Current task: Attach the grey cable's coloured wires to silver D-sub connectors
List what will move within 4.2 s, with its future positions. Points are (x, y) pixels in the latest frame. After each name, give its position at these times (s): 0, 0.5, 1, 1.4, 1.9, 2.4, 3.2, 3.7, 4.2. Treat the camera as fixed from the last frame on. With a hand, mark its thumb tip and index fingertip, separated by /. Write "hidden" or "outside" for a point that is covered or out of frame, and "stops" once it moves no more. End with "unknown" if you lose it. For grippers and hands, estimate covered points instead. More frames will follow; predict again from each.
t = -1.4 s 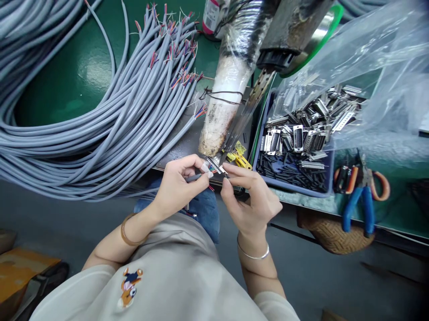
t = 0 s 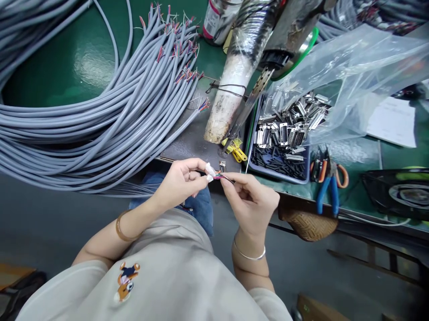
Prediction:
grey cable with coloured wires: (204, 175) (204, 171) (203, 165) (202, 161) (200, 161) (200, 162) (206, 172) (198, 178) (198, 184)
silver D-sub connector: (223, 170) (223, 171) (222, 158) (224, 154) (222, 155) (222, 152) (230, 169) (228, 174) (227, 178)
left hand: (218, 182)/(212, 177) (223, 171)/(203, 171) (221, 165)/(210, 165) (219, 158)/(212, 161) (220, 158)/(212, 160) (216, 158)/(214, 163) (218, 176)/(219, 174) (214, 177)/(215, 176) (214, 183)/(210, 183)
right hand: (222, 179)/(221, 176) (255, 182)/(267, 177) (224, 171)/(226, 177) (224, 165)/(227, 170) (222, 166)/(225, 173) (223, 163)/(224, 168) (230, 170)/(235, 178) (225, 185)/(230, 192) (224, 183)/(230, 186)

